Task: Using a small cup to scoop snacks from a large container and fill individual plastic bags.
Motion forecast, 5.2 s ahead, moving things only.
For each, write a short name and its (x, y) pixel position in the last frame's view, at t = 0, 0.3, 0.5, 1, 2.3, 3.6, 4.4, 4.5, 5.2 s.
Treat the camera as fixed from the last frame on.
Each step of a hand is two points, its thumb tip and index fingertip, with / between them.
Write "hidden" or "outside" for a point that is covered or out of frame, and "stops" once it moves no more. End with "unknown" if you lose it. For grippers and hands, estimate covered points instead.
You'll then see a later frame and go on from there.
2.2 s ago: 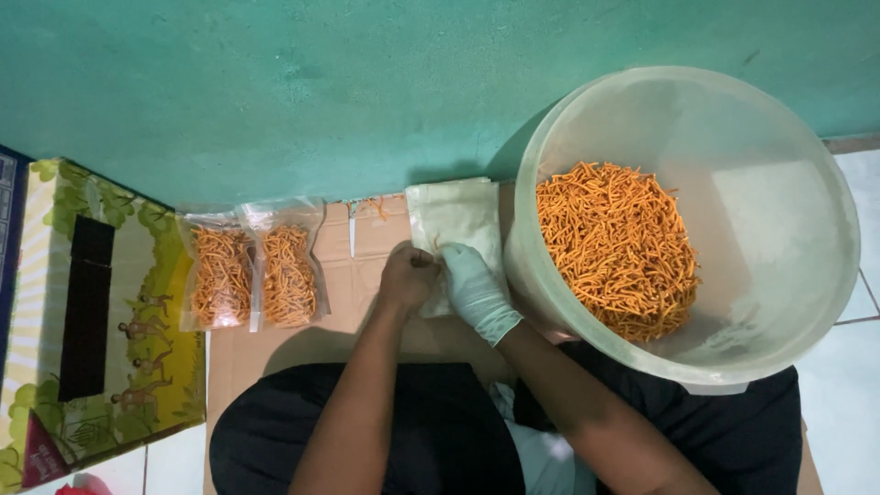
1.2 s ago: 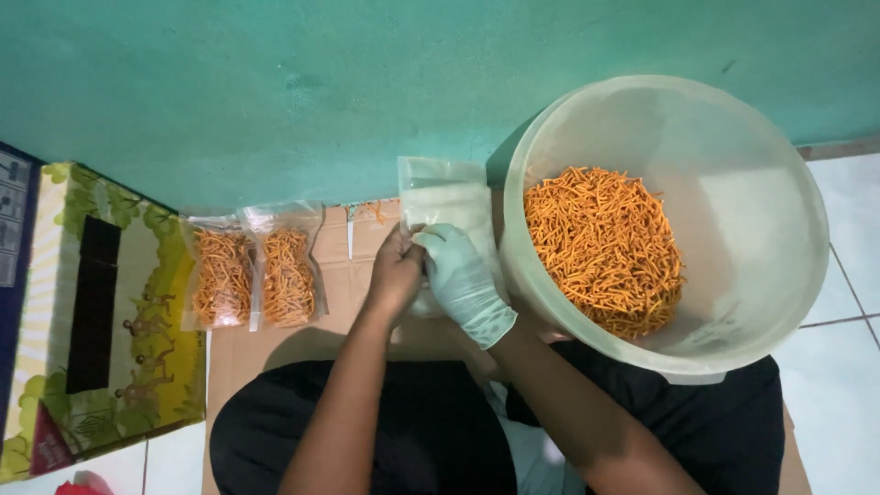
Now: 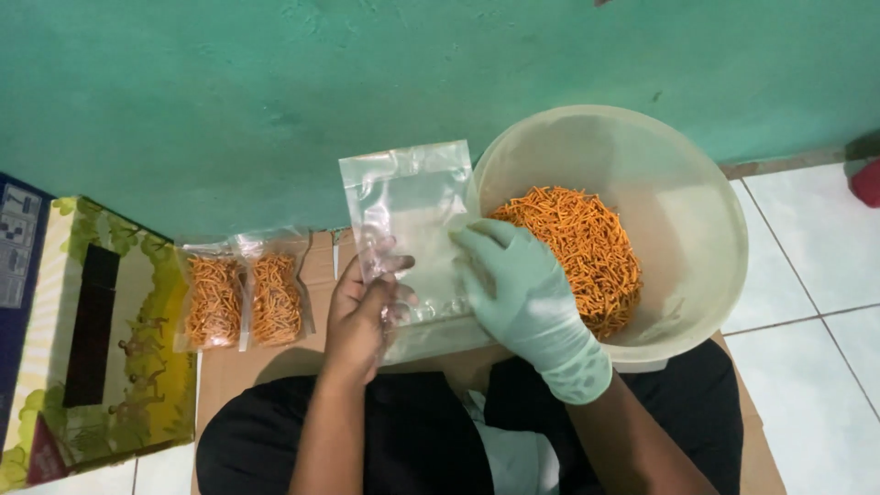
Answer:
empty clear plastic bag: (413, 241) (405, 233) (399, 226) (425, 233) (421, 228) (399, 249) (382, 250) (386, 246) (426, 207)
left hand: (388, 276)/(392, 248) (402, 277)/(394, 251) (389, 268)/(380, 247) (418, 272)/(424, 246) (433, 282)/(432, 247) (439, 313)/(442, 282) (388, 288)/(394, 257) (401, 287)/(403, 254) (444, 297)/(434, 281)
right hand: (465, 279)/(453, 238) (437, 287)/(431, 251) (434, 286)/(422, 226) (424, 324)/(435, 271) (429, 258)/(453, 253) (440, 283)/(441, 280) (434, 302)/(436, 295) (418, 305)/(422, 298) (424, 285)/(426, 270)

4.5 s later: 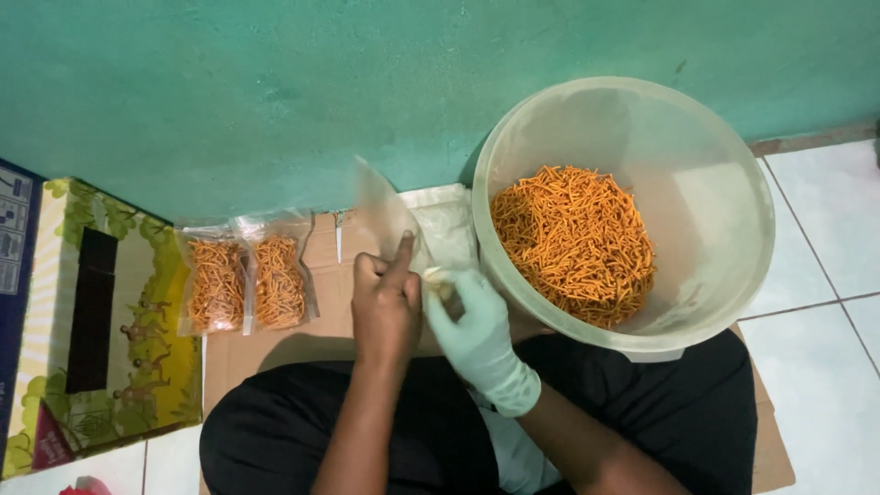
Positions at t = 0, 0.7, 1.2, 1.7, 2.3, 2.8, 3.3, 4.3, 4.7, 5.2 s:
empty clear plastic bag: (392, 231) (435, 190) (443, 229) (438, 237) (444, 241) (446, 230) (443, 246) (451, 262) (450, 273) (438, 252)
left hand: (407, 275)/(410, 239) (452, 286)/(442, 269) (410, 250)/(426, 216) (406, 209)/(408, 192) (405, 210)/(422, 210) (459, 295)/(435, 195) (474, 297)/(423, 213) (492, 323)/(423, 230) (483, 311)/(427, 242) (437, 313)/(420, 244)
right hand: (425, 295)/(429, 287) (432, 274)/(434, 258) (410, 297)/(411, 262) (385, 317)/(415, 253) (440, 334)/(444, 249) (399, 262)/(413, 196) (470, 246)/(451, 253) (477, 261)/(494, 276) (484, 263)/(487, 243) (395, 309)/(433, 296)

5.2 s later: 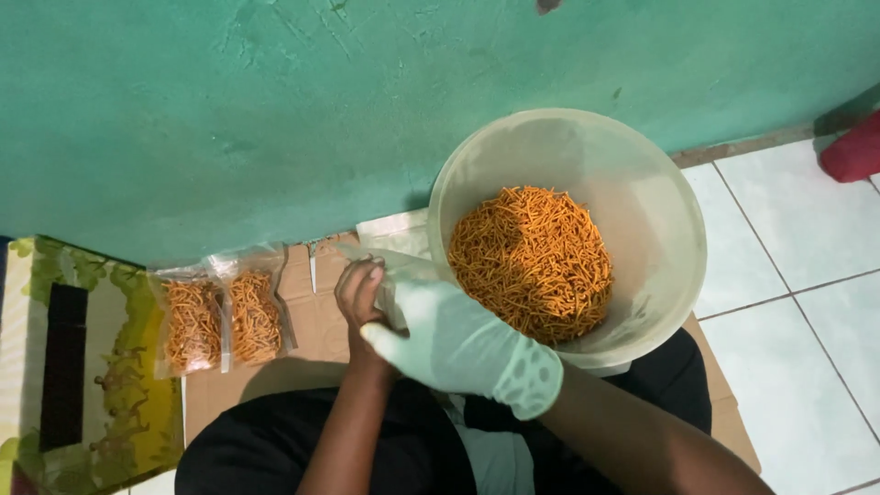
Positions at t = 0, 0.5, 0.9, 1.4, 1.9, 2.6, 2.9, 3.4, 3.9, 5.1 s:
empty clear plastic bag: (396, 275) (394, 254) (397, 259) (393, 263) (404, 271) (410, 273) (408, 277) (403, 274) (402, 275) (405, 267)
left hand: (401, 333)/(381, 267) (362, 256)/(370, 248) (363, 245)/(379, 249) (368, 267)/(351, 239) (452, 317)/(396, 242) (434, 330)/(395, 248) (425, 330)/(396, 240) (424, 318)/(388, 232) (425, 319)/(381, 231) (437, 303)/(378, 218)
right hand: (354, 336)/(393, 318) (382, 310)/(395, 259) (414, 305)/(418, 245) (423, 302)/(410, 247) (378, 317)/(394, 291) (434, 264)/(423, 232) (436, 267)/(422, 249) (454, 245)/(449, 232) (481, 285)/(469, 259) (493, 220)/(492, 214)

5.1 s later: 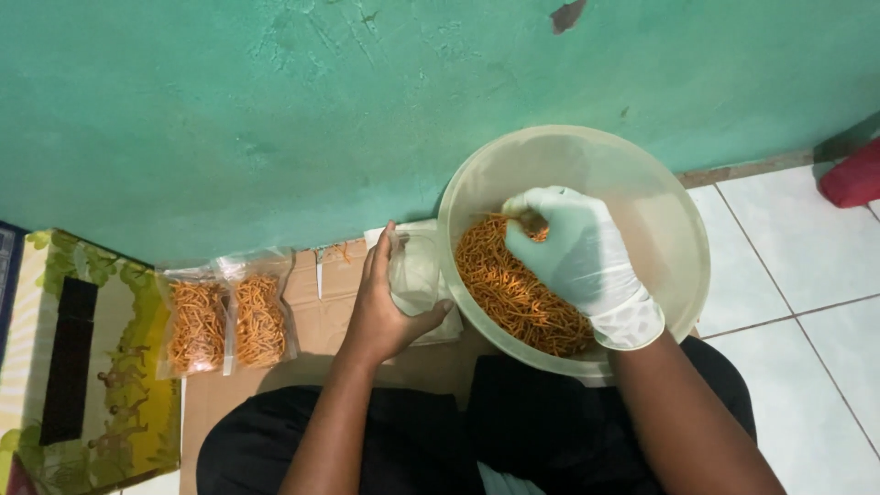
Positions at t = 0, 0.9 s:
handful of orange snack sticks: (531, 226) (425, 265)
right hand: (507, 228)/(506, 221) (451, 281)/(422, 257)

